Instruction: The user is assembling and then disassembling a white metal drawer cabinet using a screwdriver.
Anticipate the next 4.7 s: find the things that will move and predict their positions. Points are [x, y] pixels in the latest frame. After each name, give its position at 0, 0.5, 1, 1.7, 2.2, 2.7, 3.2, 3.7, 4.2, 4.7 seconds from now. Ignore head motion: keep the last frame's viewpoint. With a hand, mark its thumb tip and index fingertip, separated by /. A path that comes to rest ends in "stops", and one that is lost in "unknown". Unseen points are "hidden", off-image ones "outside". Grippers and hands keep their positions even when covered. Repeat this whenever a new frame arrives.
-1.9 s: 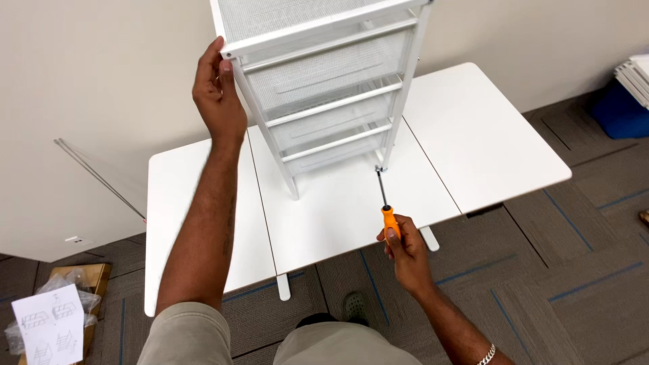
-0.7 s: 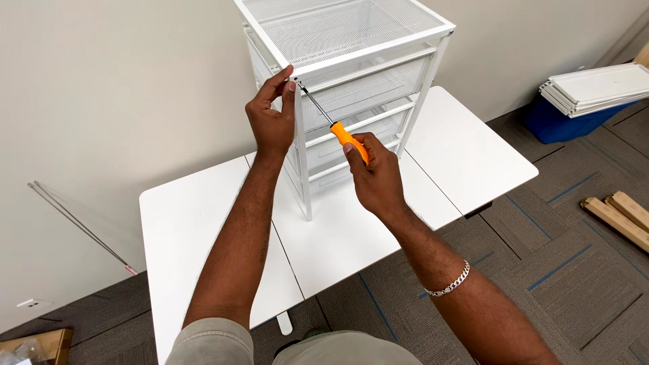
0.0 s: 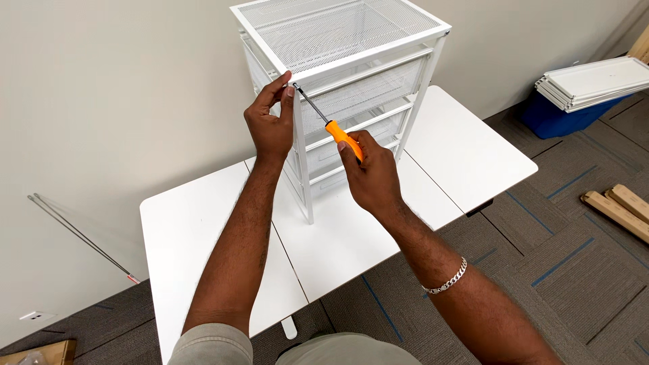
orange-handled screwdriver: [334, 129] [329, 119] [335, 117] [327, 122] [330, 112] [329, 117] [326, 123] [329, 119] stops
left hand: [290, 87]/[289, 72] [290, 88]/[288, 72] [291, 87]/[290, 71] [290, 87]/[289, 72] [290, 86]/[288, 71] [290, 87]/[288, 71] [290, 88]/[287, 72] [290, 90]/[287, 72] [299, 94]/[293, 74] [305, 93]/[304, 70]
right hand: [344, 144]/[343, 144] [347, 123]/[334, 128] [350, 116]/[354, 134] [331, 132]/[336, 124] [334, 121]/[336, 113] [334, 117]/[330, 122] [332, 118]/[331, 129] [338, 115]/[333, 123] [327, 131]/[337, 120] [334, 131]/[343, 121]

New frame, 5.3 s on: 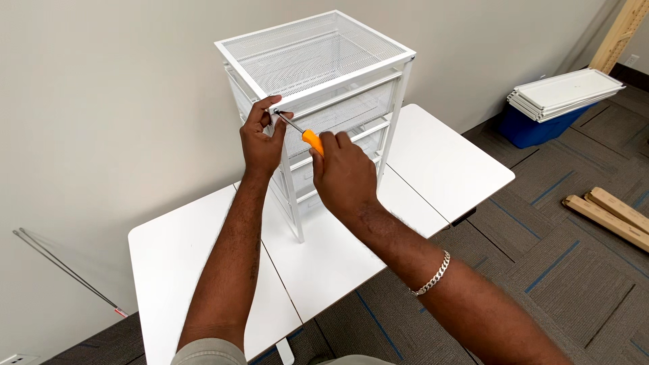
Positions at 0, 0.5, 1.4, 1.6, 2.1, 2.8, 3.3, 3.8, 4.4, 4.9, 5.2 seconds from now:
right hand: [315, 151]/[323, 142] [318, 154]/[325, 138] [311, 142]/[318, 137] [317, 156]/[321, 138] [323, 154]/[324, 134] [302, 159]/[323, 149] [314, 137]/[334, 159] [316, 137]/[336, 142] [300, 169]/[316, 161] [318, 139]/[305, 158] [314, 153]/[321, 143]

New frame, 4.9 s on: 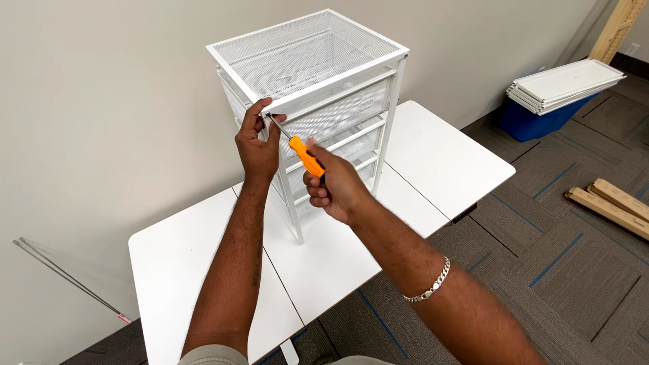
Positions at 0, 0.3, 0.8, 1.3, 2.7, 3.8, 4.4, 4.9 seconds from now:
right hand: [310, 141]/[298, 161] [306, 155]/[313, 145] [298, 159]/[311, 149] [312, 140]/[297, 153] [307, 150]/[310, 148] [325, 148]/[311, 154] [303, 158]/[304, 149] [302, 166]/[302, 151]

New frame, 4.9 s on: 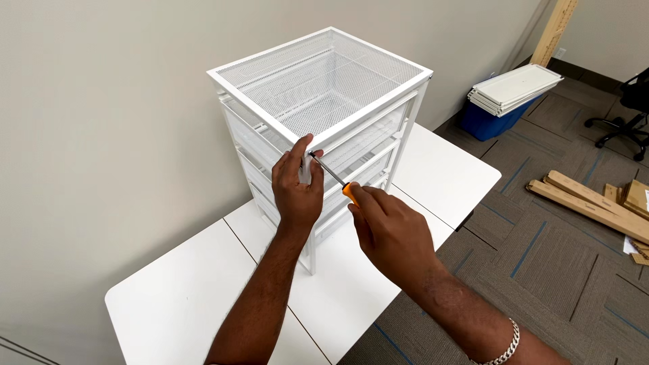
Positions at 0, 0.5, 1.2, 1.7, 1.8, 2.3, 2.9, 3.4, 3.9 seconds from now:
orange-handled screwdriver: [349, 190] [351, 190] [420, 190] [483, 193] [480, 197] [438, 191] [430, 184] [438, 185] [438, 185]
left hand: [314, 161]/[312, 136] [317, 161]/[314, 136] [317, 166]/[299, 139] [382, 223]/[370, 209] [393, 232]/[385, 221] [419, 232]/[419, 233] [401, 260]/[401, 260] [414, 326]/[416, 326] [404, 342]/[410, 342]
right hand: [353, 206]/[351, 189] [365, 188]/[354, 191] [428, 196]/[406, 186] [475, 202]/[472, 196] [471, 206]/[469, 200] [439, 199]/[435, 198] [429, 192]/[430, 186] [446, 247]/[444, 247] unknown

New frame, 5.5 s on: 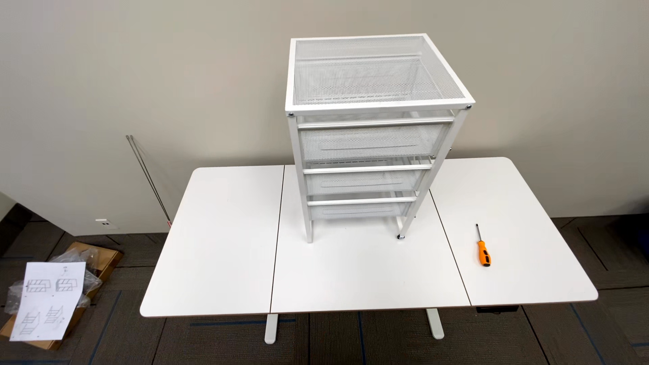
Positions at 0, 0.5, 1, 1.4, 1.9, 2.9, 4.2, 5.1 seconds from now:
orange-handled screwdriver: [482, 246] [482, 246] [482, 246] [481, 244] [479, 244] [412, 204] [293, 155] [281, 148]

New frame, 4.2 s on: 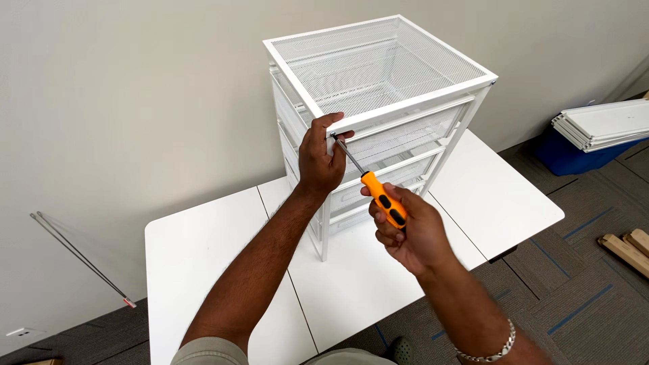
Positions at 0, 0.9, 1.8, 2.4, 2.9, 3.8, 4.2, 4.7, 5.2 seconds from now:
right hand: [389, 188]/[365, 191] [372, 188]/[376, 187] [354, 192]/[364, 172] [370, 200]/[386, 178] [369, 196]/[390, 168] [380, 201]/[376, 181] [374, 196]/[383, 180] [376, 194]/[383, 180] [378, 192]/[383, 179]

